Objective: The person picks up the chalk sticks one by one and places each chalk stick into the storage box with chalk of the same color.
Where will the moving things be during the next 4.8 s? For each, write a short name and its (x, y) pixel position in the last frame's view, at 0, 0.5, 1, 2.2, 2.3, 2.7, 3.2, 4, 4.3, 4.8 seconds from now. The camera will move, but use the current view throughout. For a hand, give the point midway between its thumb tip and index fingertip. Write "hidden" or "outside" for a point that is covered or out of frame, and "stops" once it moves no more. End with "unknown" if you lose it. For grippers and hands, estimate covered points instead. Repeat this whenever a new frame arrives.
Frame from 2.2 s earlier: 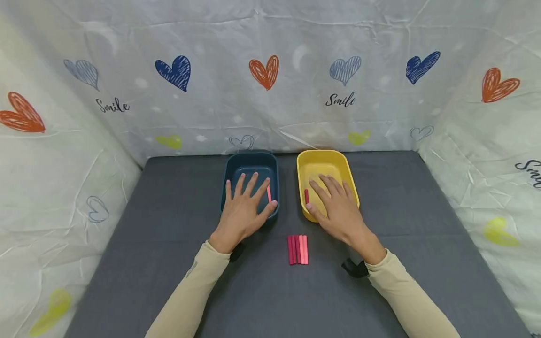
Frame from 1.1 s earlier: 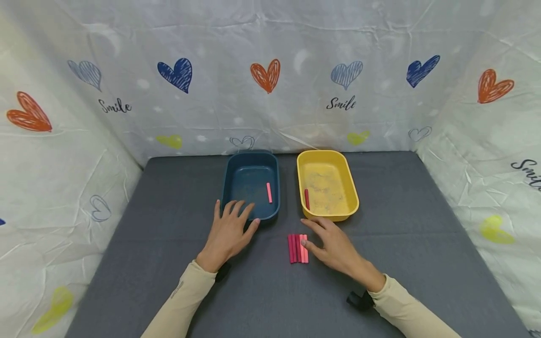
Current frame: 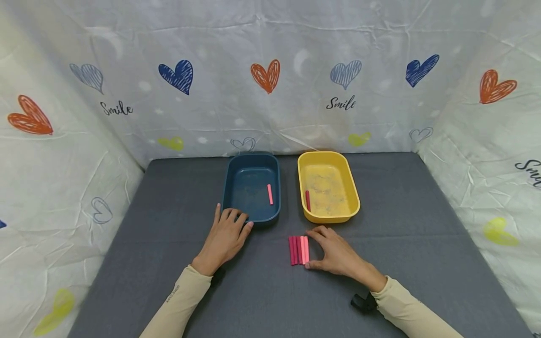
light pink chalk stick: (306, 250) (307, 251) (307, 250) (307, 242) (306, 240) (304, 224) (295, 206) (263, 185) (255, 181) (249, 182)
right hand: (289, 246) (289, 247) (290, 248) (291, 241) (290, 239) (287, 224) (278, 207) (248, 186) (240, 182) (234, 182)

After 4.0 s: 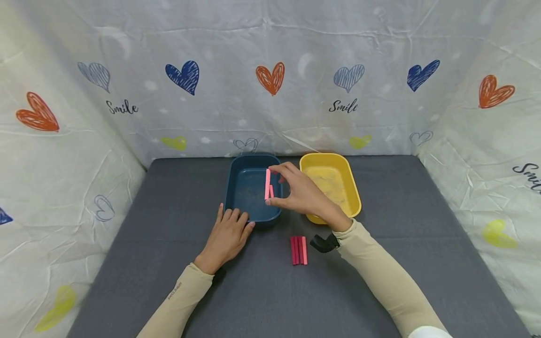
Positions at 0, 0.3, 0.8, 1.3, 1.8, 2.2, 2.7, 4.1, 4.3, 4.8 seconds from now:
light pink chalk stick: (267, 184) (259, 180) (252, 182) (248, 186) (247, 190) (245, 195) stops
right hand: (252, 185) (244, 181) (237, 182) (233, 184) (232, 189) (231, 194) (230, 193) (252, 200) (261, 205) (277, 220)

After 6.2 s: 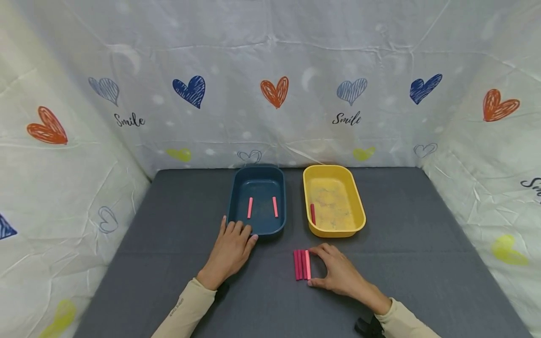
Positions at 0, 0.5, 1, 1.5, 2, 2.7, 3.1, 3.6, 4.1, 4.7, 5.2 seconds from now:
light pink chalk stick: (308, 265) (308, 265) (308, 264) (313, 260) (317, 250) (309, 226) (300, 215) (283, 206) (267, 201) (255, 197) (253, 196)
right hand: (291, 263) (291, 263) (291, 262) (296, 257) (299, 248) (292, 224) (283, 214) (266, 205) (252, 199) (241, 195) (238, 193)

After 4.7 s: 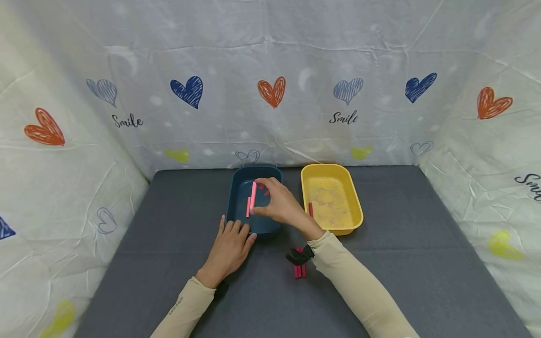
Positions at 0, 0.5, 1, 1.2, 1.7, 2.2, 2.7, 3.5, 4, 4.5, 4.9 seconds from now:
light pink chalk stick: (253, 196) (250, 195) (252, 201) (251, 204) (249, 208) stops
right hand: (239, 194) (237, 193) (236, 200) (235, 203) (234, 207) (233, 209) (233, 208) (234, 205) (231, 196) (238, 199) (248, 208)

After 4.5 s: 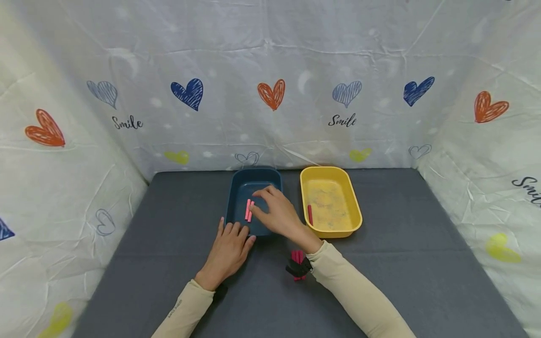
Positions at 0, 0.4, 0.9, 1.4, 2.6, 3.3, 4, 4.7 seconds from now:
left hand: (236, 234) (236, 234) (237, 233) (236, 234) (236, 234) (236, 233) (242, 230) (254, 229)
right hand: (237, 201) (247, 210) (271, 215) (288, 219) (315, 228) (318, 230) stops

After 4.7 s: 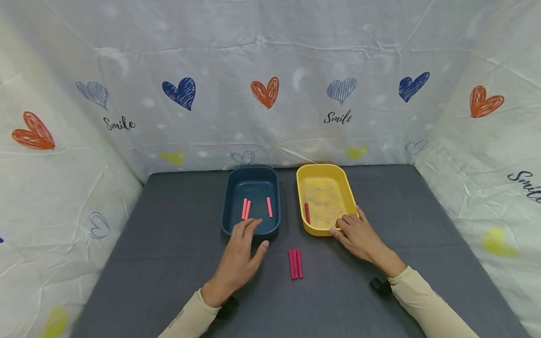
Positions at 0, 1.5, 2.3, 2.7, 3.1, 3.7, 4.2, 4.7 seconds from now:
dark red chalk stick: (292, 265) (292, 265) (292, 265) (291, 263) (291, 264) (291, 263) (292, 262) (294, 248)
left hand: (250, 229) (271, 251) (275, 258) (276, 260) (276, 261) (275, 262) (276, 260) (279, 246)

